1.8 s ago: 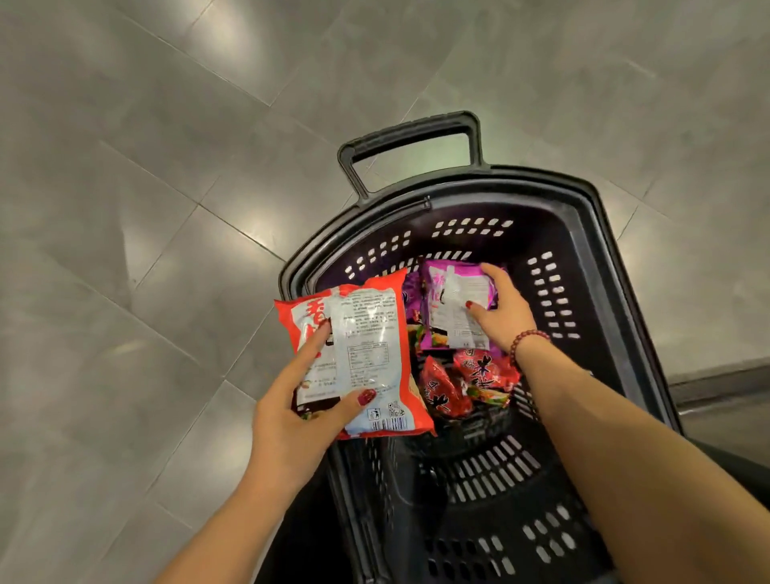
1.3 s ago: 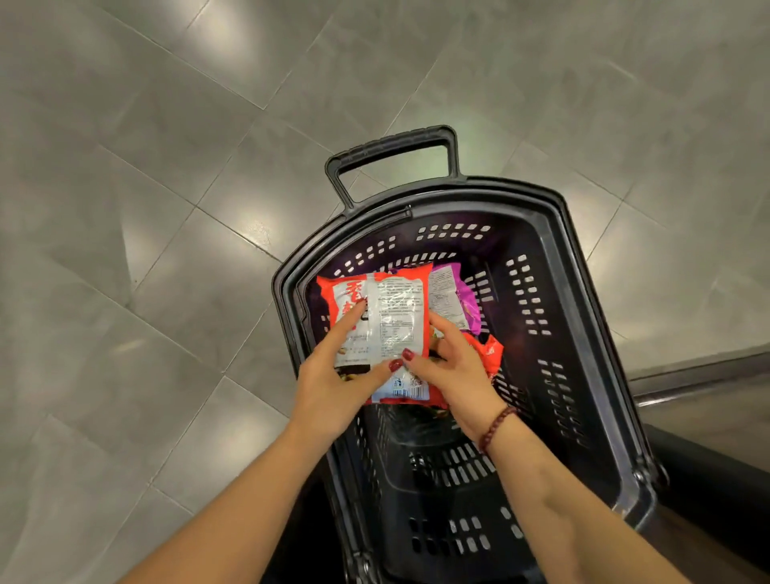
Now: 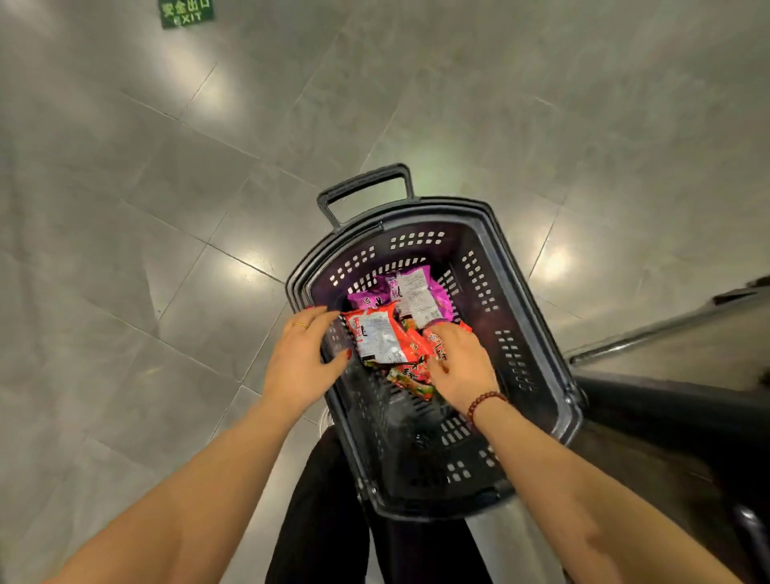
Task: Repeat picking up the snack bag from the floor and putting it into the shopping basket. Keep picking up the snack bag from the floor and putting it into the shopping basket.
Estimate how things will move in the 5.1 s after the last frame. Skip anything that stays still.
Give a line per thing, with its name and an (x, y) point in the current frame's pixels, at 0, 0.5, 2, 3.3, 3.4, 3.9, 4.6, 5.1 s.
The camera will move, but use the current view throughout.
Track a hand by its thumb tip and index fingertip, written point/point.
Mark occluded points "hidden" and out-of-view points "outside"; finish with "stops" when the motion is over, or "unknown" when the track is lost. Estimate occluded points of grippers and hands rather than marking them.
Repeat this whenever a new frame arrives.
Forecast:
left hand: (345, 352)/(336, 312) (502, 433)/(512, 354) unknown
right hand: (430, 358)/(431, 329) (587, 481)/(626, 415) unknown

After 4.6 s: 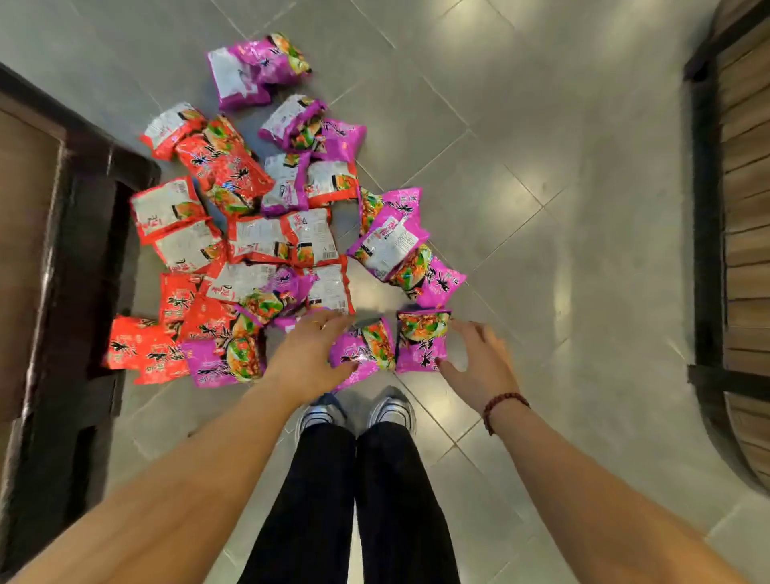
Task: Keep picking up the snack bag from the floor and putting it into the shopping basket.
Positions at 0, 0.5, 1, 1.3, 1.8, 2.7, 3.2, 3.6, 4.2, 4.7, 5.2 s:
purple snack bag: (363, 349) (363, 349) (366, 352) (348, 323) (120, 303) hidden hidden hidden hidden hidden hidden
purple snack bag: (422, 340) (422, 340) (420, 340) (426, 314) (283, 295) hidden hidden hidden hidden hidden hidden
left hand: (357, 363)/(350, 316) (367, 359)/(376, 321) (363, 357)/(376, 329) (350, 328)/(342, 293) (136, 326)/(87, 234) unknown
right hand: (438, 357)/(448, 321) (411, 356)/(426, 320) (407, 349)/(423, 319) (409, 325)/(438, 291) (253, 335)/(310, 225) unknown

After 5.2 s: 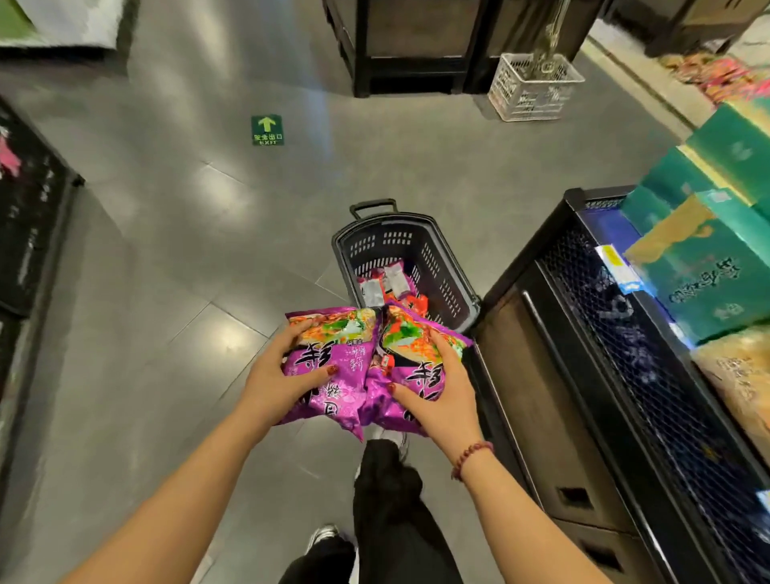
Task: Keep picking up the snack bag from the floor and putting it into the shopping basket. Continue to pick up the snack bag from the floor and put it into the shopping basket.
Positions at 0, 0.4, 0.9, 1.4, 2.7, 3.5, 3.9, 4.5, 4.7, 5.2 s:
purple snack bag: (330, 366) (375, 249) (401, 195) (397, 246) (385, 327) (382, 331) (382, 331) hidden hidden hidden
purple snack bag: (413, 367) (439, 237) (450, 198) (438, 253) (424, 310) (440, 260) hidden hidden hidden hidden
left hand: (335, 368)/(317, 321) (379, 244)/(366, 215) (407, 185)/(407, 172) (397, 241)/(409, 222) (383, 317)/(400, 310) (459, 257)/(484, 259) (539, 411)/(582, 419) outside outside outside
right hand: (388, 383)/(429, 330) (420, 253)/(447, 223) (430, 215)/(465, 203) (424, 265)/(456, 269) (414, 324)/(432, 320) (455, 306)/(489, 308) (548, 467)/(605, 495) outside outside unknown

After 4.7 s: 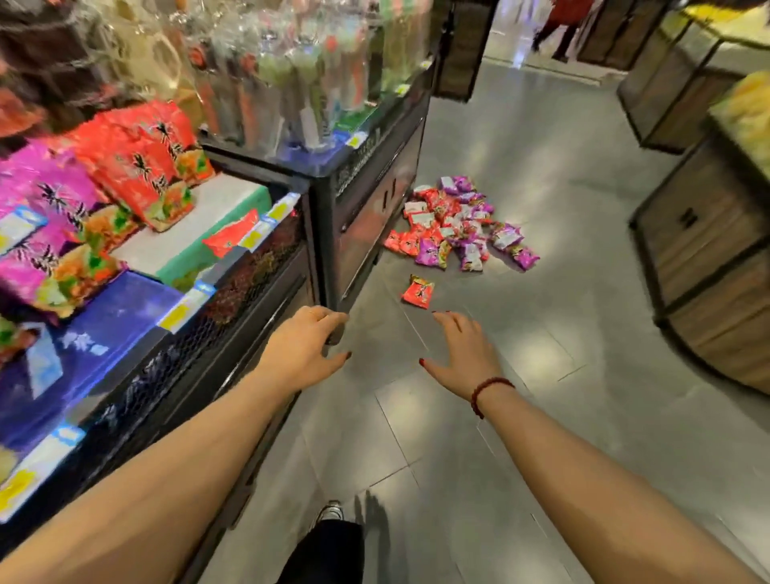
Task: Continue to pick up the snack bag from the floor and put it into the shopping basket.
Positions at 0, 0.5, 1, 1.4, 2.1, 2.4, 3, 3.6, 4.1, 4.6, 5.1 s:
red snack bag: (417, 291) (417, 291) (417, 291) (417, 291) (417, 291) (417, 291) (422, 292) (409, 291) (409, 224) (415, 155) (419, 154)
purple snack bag: (432, 253) (432, 253) (432, 253) (432, 253) (432, 253) (432, 253) (431, 253) (432, 276) (446, 215) (454, 146) (437, 137)
left hand: (348, 352)/(347, 318) (385, 251)/(386, 228) (431, 178)/(427, 168) (438, 148)/(435, 147) (429, 171)/(417, 176) (422, 232)/(410, 226) (427, 281)/(411, 286) (410, 281)/(402, 281) (414, 214)/(402, 212) (417, 143)/(407, 139) (425, 140)/(412, 141)
right hand: (418, 357)/(435, 310) (443, 265)/(461, 239) (476, 190)/(489, 176) (472, 166)/(485, 155) (456, 179)/(460, 175) (445, 213)/(449, 210) (432, 256)/(437, 243) (431, 270)/(436, 272) (447, 205)/(449, 212) (456, 134)/(458, 136) (447, 130)/(441, 127)

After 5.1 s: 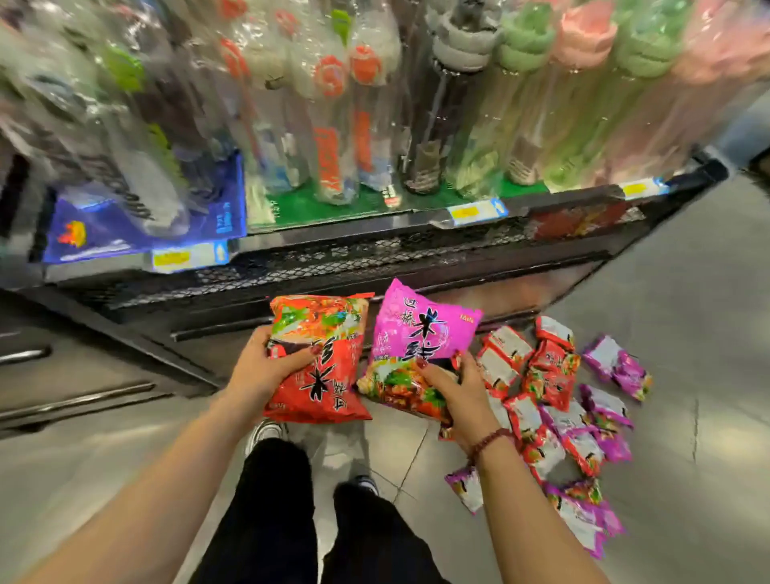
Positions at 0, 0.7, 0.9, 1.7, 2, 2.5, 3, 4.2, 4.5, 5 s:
red snack bag: (318, 358) outside outside outside outside hidden hidden outside outside outside
purple snack bag: (417, 350) (36, 528) outside outside outside hidden outside outside outside outside
left hand: (316, 355)/(299, 334) outside outside unknown
right hand: (417, 369)/(431, 346) (14, 569)/(20, 469) outside outside outside unknown

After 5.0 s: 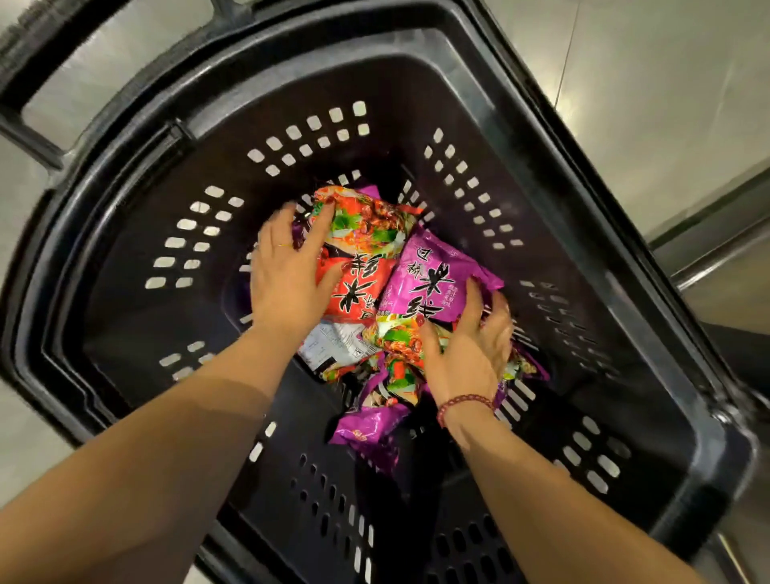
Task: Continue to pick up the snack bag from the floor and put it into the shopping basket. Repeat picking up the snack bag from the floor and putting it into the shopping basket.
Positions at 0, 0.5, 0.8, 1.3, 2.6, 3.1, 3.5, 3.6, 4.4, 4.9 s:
left hand: (336, 263)/(323, 204) (365, 291)/(367, 232) (353, 320)/(363, 261) unknown
right hand: (422, 321)/(466, 280) (404, 329)/(413, 278) (418, 339)/(442, 282) unknown

